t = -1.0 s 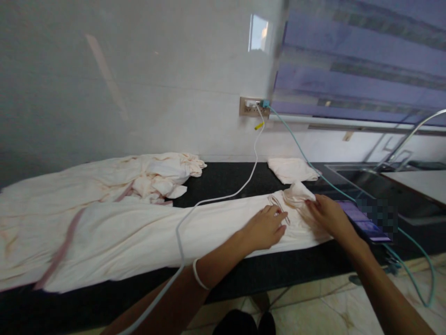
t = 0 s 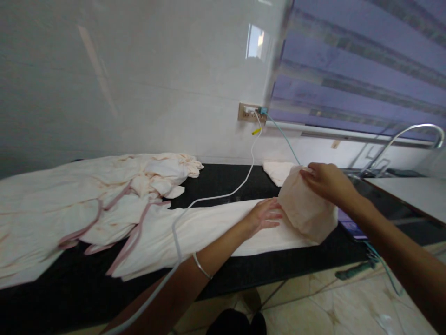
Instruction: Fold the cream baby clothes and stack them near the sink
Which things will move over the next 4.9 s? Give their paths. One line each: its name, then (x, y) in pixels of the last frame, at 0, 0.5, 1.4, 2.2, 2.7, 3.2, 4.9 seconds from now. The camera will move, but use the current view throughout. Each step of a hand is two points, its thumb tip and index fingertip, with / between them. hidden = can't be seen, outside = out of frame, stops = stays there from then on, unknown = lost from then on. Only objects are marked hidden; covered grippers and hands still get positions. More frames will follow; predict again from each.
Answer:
cream baby garment with pink trim: (230, 228) (220, 230) (218, 229) (246, 220) (250, 215) (264, 215) (241, 219)
left hand: (277, 199)/(282, 202) (256, 183)/(268, 197) (263, 210)/(262, 202) (266, 216)/(258, 200) (271, 220)/(267, 222) (270, 216)/(268, 214) unknown
right hand: (303, 173)/(309, 179) (254, 198)/(255, 196) (267, 208)/(262, 205) (292, 198)/(294, 191) (294, 200)/(302, 206) unknown

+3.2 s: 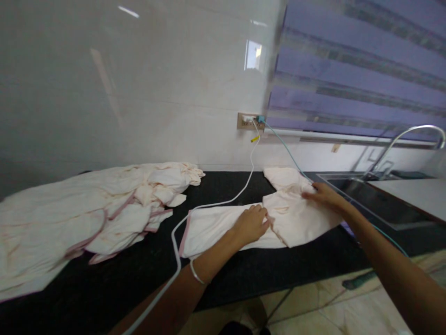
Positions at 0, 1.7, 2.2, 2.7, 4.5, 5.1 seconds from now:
cream baby garment with pink trim: (265, 221) (241, 226) (237, 228) (236, 228) (260, 215) (266, 217)

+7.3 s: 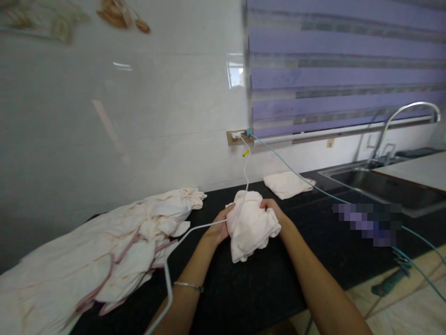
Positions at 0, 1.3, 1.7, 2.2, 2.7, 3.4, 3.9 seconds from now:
left hand: (235, 205)/(241, 207) (224, 203)/(223, 204) (219, 204)/(215, 205) (238, 217)/(236, 210) unknown
right hand: (260, 207)/(260, 208) (257, 207)/(253, 204) (261, 203)/(264, 203) (246, 212)/(248, 211) (264, 203)/(272, 201) (260, 222)/(266, 216) (271, 233)/(276, 233)

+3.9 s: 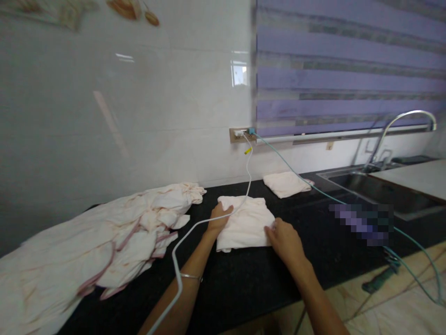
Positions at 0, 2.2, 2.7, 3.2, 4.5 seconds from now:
cream baby garment with pink trim: (245, 224) (283, 189) (291, 179) (290, 182) (285, 180)
left hand: (233, 207)/(230, 206) (268, 183)/(268, 180) unknown

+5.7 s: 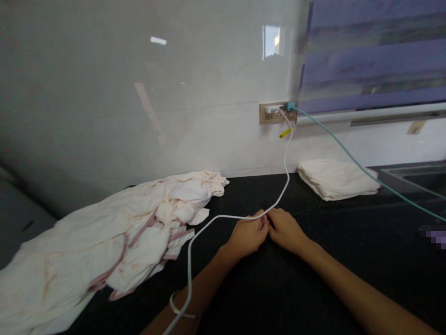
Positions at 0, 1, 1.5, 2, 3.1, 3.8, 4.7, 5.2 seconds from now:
cream baby garment with pink trim: (125, 219) (125, 219) (125, 219) (125, 219) (125, 219) (128, 218) (138, 212) (148, 201)
left hand: (267, 222)/(267, 226) (267, 220)/(267, 227) (268, 218)/(266, 226) (256, 214)/(254, 218) (233, 206)/(232, 205) (179, 197)/(162, 196) (266, 225)/(269, 208) (233, 203)/(232, 203)
right hand: (267, 222)/(264, 222) (268, 224)/(264, 222) (267, 224)/(263, 221) (265, 219)/(267, 222) (264, 217)/(266, 221) (265, 217)/(267, 222) (265, 214)/(259, 207) (278, 194)/(270, 188)

